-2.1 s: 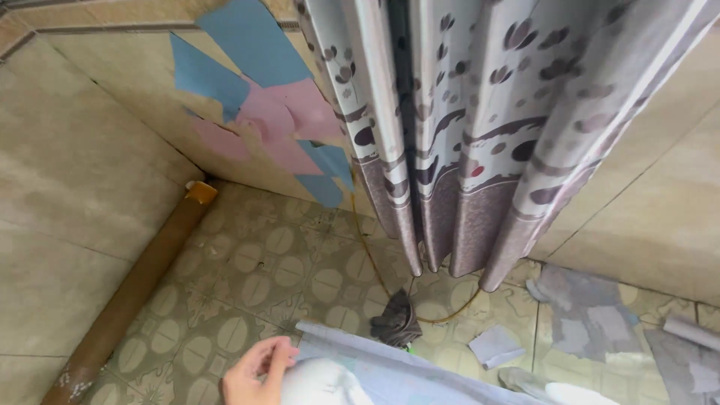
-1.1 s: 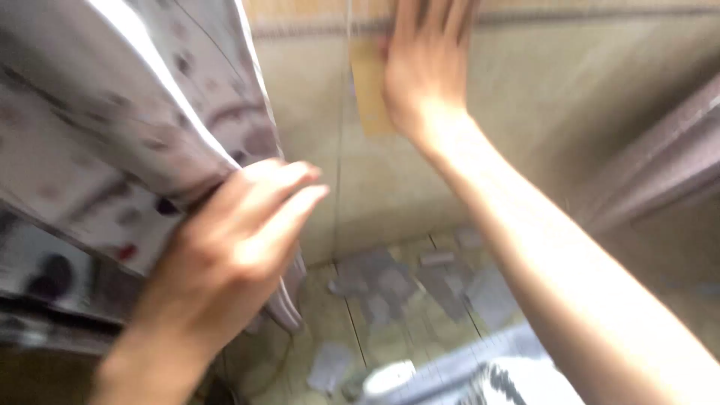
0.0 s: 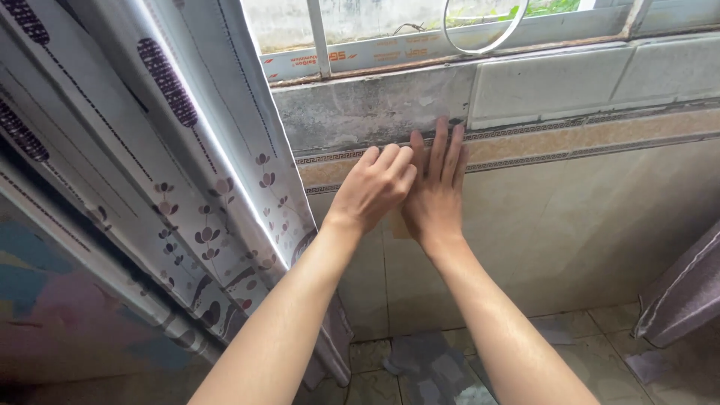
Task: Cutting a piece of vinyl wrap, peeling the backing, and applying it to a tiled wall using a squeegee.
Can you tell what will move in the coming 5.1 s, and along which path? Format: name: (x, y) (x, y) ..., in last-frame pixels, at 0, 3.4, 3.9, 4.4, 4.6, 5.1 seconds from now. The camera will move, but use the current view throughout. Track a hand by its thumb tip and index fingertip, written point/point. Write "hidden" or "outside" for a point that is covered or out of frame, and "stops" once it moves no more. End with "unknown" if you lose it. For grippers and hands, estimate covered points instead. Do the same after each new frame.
yellow vinyl square: (401, 223) (420, 209) (440, 193) (445, 195) (446, 192) (442, 200)
left hand: (399, 167)/(402, 172) (383, 196)/(415, 187) (383, 197)/(425, 191) (387, 195)/(428, 182) (386, 192)/(429, 182) (382, 186)/(425, 176)

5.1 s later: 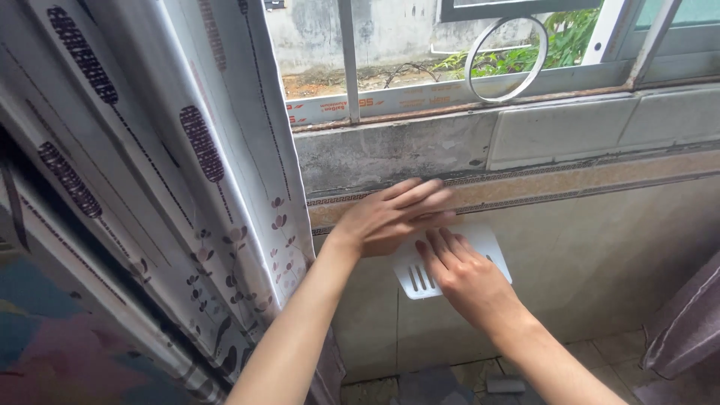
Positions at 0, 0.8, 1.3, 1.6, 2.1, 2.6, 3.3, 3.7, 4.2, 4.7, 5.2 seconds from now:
yellow vinyl square: (444, 229) (433, 240) (431, 243) (431, 244) (429, 247) (437, 286) (464, 341) (444, 285) (429, 252) (427, 248) (425, 247)
white slotted plastic squeegee: (452, 259) (451, 266) (446, 264) (453, 253) (548, 250) (567, 347) (526, 382) (503, 334) (471, 299) (467, 295) (468, 294)
left hand: (400, 220)/(447, 211) (396, 283)/(396, 274) (404, 276)/(400, 264) (429, 254)/(417, 242) (422, 250)/(417, 237) (414, 262)/(413, 259) (425, 344)/(418, 283) (425, 281)/(431, 273) (411, 254)/(420, 251) stops
right hand: (436, 262)/(421, 246) (462, 267)/(438, 256) (446, 270)/(431, 256) (462, 261)/(443, 243) (545, 260)/(551, 250) (586, 286)/(584, 302) (500, 325)/(492, 330) (459, 267)/(458, 269) (440, 238)/(445, 234) (440, 232)/(446, 237) (437, 230)/(455, 245)

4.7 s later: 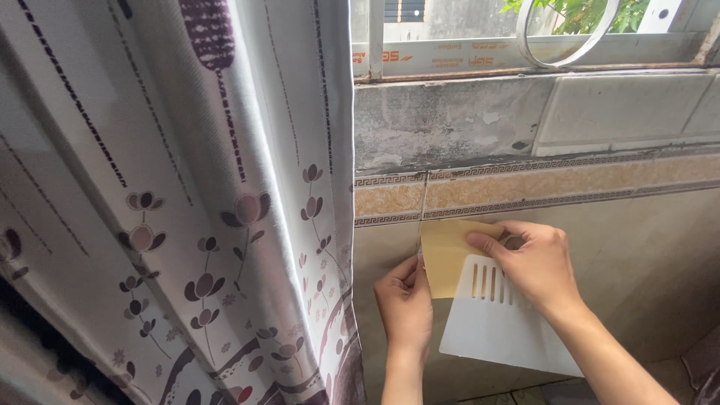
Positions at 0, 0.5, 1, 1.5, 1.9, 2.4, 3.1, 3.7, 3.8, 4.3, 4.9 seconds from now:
left hand: (428, 258)/(444, 258) (426, 263)/(443, 262) (425, 265)/(443, 265) (426, 268)/(444, 267) (427, 268)/(445, 268) (412, 260)/(409, 290) (440, 225)/(484, 179) (412, 230)/(465, 222) (412, 231)/(462, 221) (416, 231)/(470, 218) (425, 230)/(470, 214)
right hand: (469, 237)/(476, 244) (465, 235)/(487, 254) (467, 233)/(503, 259) (466, 233)/(483, 247) (461, 231)/(485, 251) (462, 228)/(493, 254) (466, 238)/(482, 250) (467, 234)/(482, 249) (465, 231)/(482, 248) (473, 229)/(481, 236) (483, 234)/(489, 243)

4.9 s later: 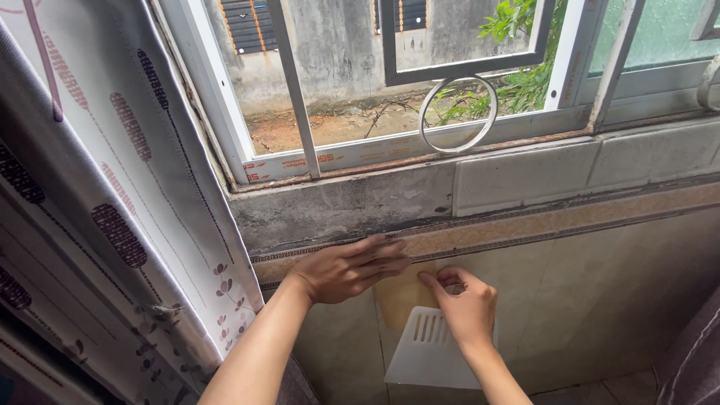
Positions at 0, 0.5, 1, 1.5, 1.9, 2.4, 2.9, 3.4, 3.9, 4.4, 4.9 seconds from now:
yellow vinyl square: (404, 295) (411, 294) (409, 296) (406, 293) (408, 293) (407, 295) (404, 292) (404, 292) (405, 290) (402, 280) (402, 280)
white slotted plastic squeegee: (439, 350) (454, 376) (423, 380) (428, 386) (424, 392) (419, 387) (420, 389) (422, 397) (434, 403) (467, 397) (500, 391)
white grid-printed backing paper: hidden hidden hidden hidden hidden hidden (411, 322) (411, 326) (414, 330) outside hidden
right hand: (428, 275)/(436, 281) (416, 319)/(417, 312) (414, 313)/(420, 326) (412, 318)/(412, 326) (407, 316)/(406, 318) (407, 316)/(414, 324) (408, 319)/(407, 328) (409, 328)/(406, 338) (413, 339)/(411, 348) outside unknown

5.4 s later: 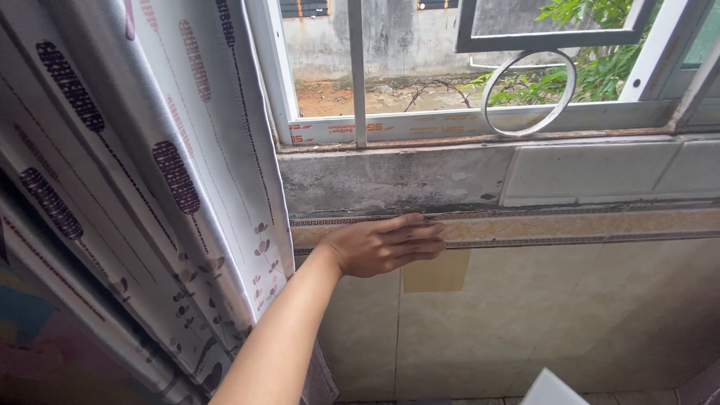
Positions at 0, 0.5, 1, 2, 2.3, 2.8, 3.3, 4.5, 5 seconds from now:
white slotted plastic squeegee: (551, 392) (455, 300) (560, 307) (469, 300) (452, 296) (438, 294) (437, 298) (496, 292) (495, 294)
left hand: (406, 255)/(437, 254) (410, 259)/(448, 254) (412, 257)/(451, 259) (416, 251)/(455, 238) (415, 250)/(455, 239) (420, 252)/(455, 238) stops
right hand: (527, 402)/(531, 387) (477, 297)/(484, 292) (602, 315)/(613, 312) (475, 297)/(499, 328) (453, 295)/(474, 316) (439, 292)/(461, 304) (436, 296)/(464, 312) (498, 282)/(522, 299) (495, 288)/(521, 299)

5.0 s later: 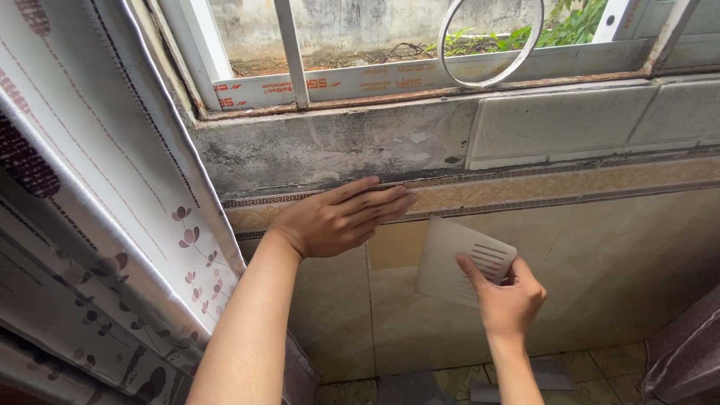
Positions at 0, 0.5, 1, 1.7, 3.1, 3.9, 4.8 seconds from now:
white slotted plastic squeegee: (462, 263) (429, 272) (422, 271) (459, 275) (417, 262) (443, 264) (423, 264)
right hand: (462, 256)/(489, 266) (428, 268)/(455, 280) (424, 265)/(442, 264) (456, 263)/(473, 263) (406, 288)/(429, 251) (437, 293)/(433, 274) (424, 294)/(429, 254)

